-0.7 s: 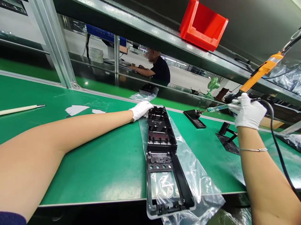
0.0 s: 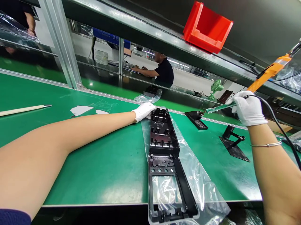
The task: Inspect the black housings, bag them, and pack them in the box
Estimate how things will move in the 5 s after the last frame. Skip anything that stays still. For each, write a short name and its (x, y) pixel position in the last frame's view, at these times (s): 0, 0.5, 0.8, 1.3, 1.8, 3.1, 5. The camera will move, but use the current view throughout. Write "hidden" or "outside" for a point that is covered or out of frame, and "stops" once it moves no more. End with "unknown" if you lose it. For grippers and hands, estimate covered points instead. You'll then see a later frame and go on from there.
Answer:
black plastic housing: (165, 156) (170, 142) (169, 146) (169, 153) (171, 152) hidden (273, 150)
clear plastic bag: (195, 172) (195, 172) (195, 172) (195, 172) (179, 160) hidden outside
green-handled soldering iron: (223, 107) (221, 113) (220, 117) (219, 123) stops

